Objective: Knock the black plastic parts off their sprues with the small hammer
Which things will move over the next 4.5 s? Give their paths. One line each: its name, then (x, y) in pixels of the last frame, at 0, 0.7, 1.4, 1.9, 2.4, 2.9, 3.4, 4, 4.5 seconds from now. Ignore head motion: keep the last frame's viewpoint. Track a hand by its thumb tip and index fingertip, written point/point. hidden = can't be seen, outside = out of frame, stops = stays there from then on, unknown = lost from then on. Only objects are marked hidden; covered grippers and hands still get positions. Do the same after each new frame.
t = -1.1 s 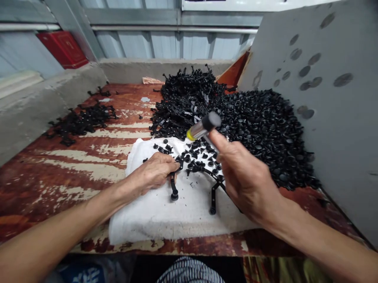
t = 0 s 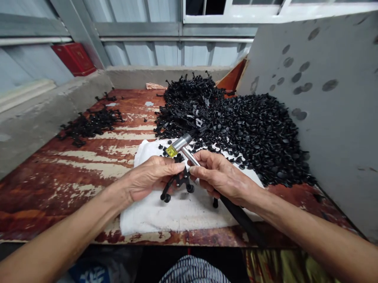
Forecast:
small hammer with yellow tip: (191, 158) (222, 154) (221, 158) (217, 158) (203, 158) (210, 147) (203, 159) (251, 155) (239, 165)
black plastic branched piece: (179, 177) (179, 167) (181, 167) (181, 167) (180, 166) (180, 167) (179, 167) (123, 120) hidden
black plastic branched piece: (216, 200) (216, 200) (216, 200) (216, 200) (216, 200) (216, 200) (216, 200) (216, 200) (231, 183)
left hand: (192, 169)/(184, 175) (187, 158)/(183, 160) (188, 159)/(184, 161) (188, 159)/(185, 162) (187, 160)/(184, 161) (187, 162)/(184, 163) (187, 162)/(183, 163) (131, 119)/(123, 116) (222, 187)/(223, 189)
right hand: (189, 169)/(191, 168) (218, 160)/(224, 165) (218, 164)/(224, 170) (221, 166)/(211, 158) (222, 172)/(201, 154) (226, 164)/(208, 141) (225, 170)/(204, 151) (252, 162)/(241, 150) (246, 175)/(246, 176)

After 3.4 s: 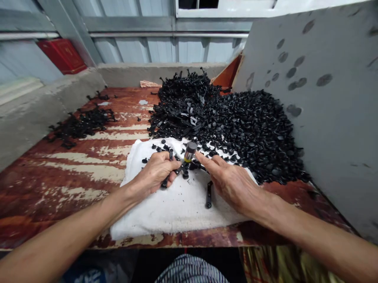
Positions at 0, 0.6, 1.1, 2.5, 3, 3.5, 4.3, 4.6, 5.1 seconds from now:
small hammer with yellow tip: (197, 159) (244, 154) (233, 165) (217, 179) (196, 171) (222, 169) (223, 172) (223, 172) (206, 157)
black plastic branched piece: (172, 168) (111, 119) hidden hidden hidden hidden hidden hidden hidden
black plastic branched piece: (210, 183) (210, 183) (221, 183) (165, 173) (152, 175) (167, 171) (170, 167) (171, 167) (170, 170)
left hand: (180, 163)/(176, 163) (120, 118)/(111, 116) (216, 187)/(217, 189) (172, 170)/(162, 175) (159, 172)/(155, 171) (173, 165)/(171, 166) stops
right hand: (219, 170)/(198, 151) (245, 161)/(235, 149) (240, 174)/(240, 175) (227, 189)/(217, 187) (222, 189)/(206, 185) (227, 178)/(222, 178) (228, 182)/(222, 180) (228, 181)/(222, 181) (221, 173)/(202, 148)

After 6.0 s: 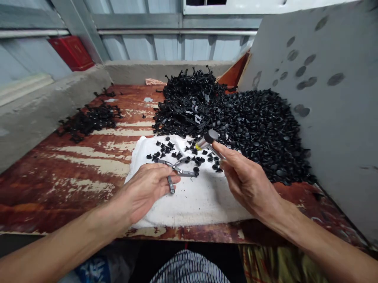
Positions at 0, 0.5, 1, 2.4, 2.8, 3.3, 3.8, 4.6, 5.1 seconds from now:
small hammer with yellow tip: (215, 151) (221, 165) (221, 165) (221, 167) (221, 166) (222, 164) (213, 161) (217, 169) (235, 168)
black plastic branched piece: (174, 170) (180, 181) (179, 174) (175, 173) (175, 174) (175, 174) (176, 175) (178, 175) (188, 168)
left hand: (175, 168)/(173, 171) (183, 173)/(177, 178) (189, 175)/(182, 175) (186, 167)/(184, 169) (187, 167)/(183, 169) (189, 167)/(184, 170) (188, 167)/(184, 172) (186, 172)/(183, 177) (191, 157)/(189, 156)
right hand: (225, 165)/(211, 144) (232, 176)/(218, 160) (233, 176)/(219, 159) (232, 177)/(218, 161) (233, 177)/(218, 160) (236, 181)/(220, 156) (236, 184)/(214, 155) (234, 183)/(214, 164) (218, 175)/(222, 180)

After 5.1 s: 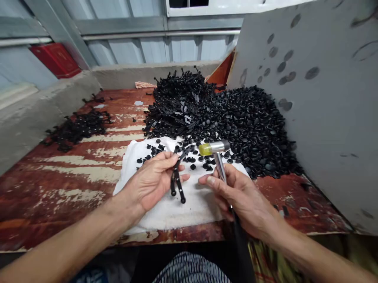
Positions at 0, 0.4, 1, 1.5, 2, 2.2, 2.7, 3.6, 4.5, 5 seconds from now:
small hammer with yellow tip: (220, 166) (217, 167) (213, 165) (220, 167) (226, 169) stops
black plastic branched piece: (176, 169) (189, 170) (184, 192) (178, 181) (177, 178) stops
left hand: (178, 158)/(175, 157) (165, 169)/(163, 176) (203, 190)/(194, 195) (194, 173)/(184, 179) (188, 167)/(184, 179) (189, 166)/(184, 178) (194, 167)/(186, 174) (191, 168)/(184, 178) stops
right hand: (203, 174)/(209, 179) (201, 179)/(206, 180) (199, 175)/(200, 171) (209, 176)/(208, 170) (214, 175)/(213, 170) (214, 175)/(213, 170) (216, 174)/(213, 170) stops

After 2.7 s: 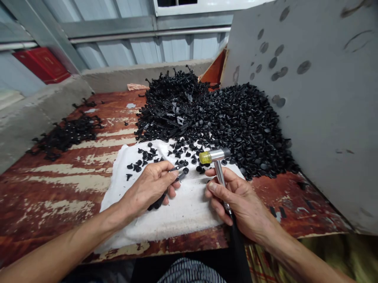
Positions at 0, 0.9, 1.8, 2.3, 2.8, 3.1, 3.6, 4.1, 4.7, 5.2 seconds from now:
small hammer with yellow tip: (219, 173) (220, 172) (219, 172) (219, 172) (207, 169) (195, 165) (198, 165) (199, 165) (209, 160) (236, 163)
black plastic branched piece: (169, 184) (170, 183) (170, 183) (170, 183) (169, 185) (167, 185) (167, 187) (179, 190) (184, 181) (185, 174)
left hand: (185, 172)/(178, 180) (183, 172)/(176, 184) (181, 172)/(175, 185) (181, 172)/(175, 186) (181, 175)/(175, 186) (183, 175)/(176, 185) (181, 175)/(175, 185) (191, 179)/(191, 181) (190, 178)/(184, 180) (189, 172)/(182, 172)
right hand: (207, 180)/(206, 174) (208, 180)/(206, 174) (208, 180)/(205, 174) (208, 180)/(206, 174) (214, 178)/(200, 162) (215, 180)/(191, 155) (212, 181)/(191, 161) (186, 175)/(198, 179) (203, 167)/(210, 173) (230, 168)/(233, 175)

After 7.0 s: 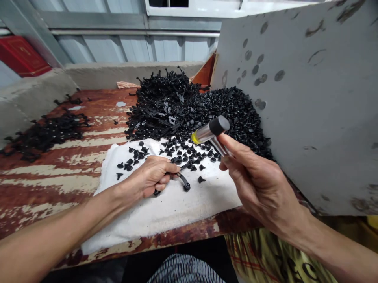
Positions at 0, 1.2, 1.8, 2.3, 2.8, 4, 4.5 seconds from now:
small hammer with yellow tip: (219, 146) (213, 157) (223, 166) (222, 166) (222, 166) (200, 159) (209, 164)
left hand: (179, 169)/(172, 169) (179, 167)/(172, 165) (180, 170)/(177, 171) (181, 170)/(179, 174) (182, 170)/(179, 174) (182, 170)/(177, 173) (179, 169)/(172, 169)
right hand: (225, 162)/(208, 135) (223, 168)/(207, 145) (228, 174)/(216, 157) (228, 174)/(216, 156) (227, 175)/(215, 156) (217, 170)/(198, 150) (215, 169)/(203, 155)

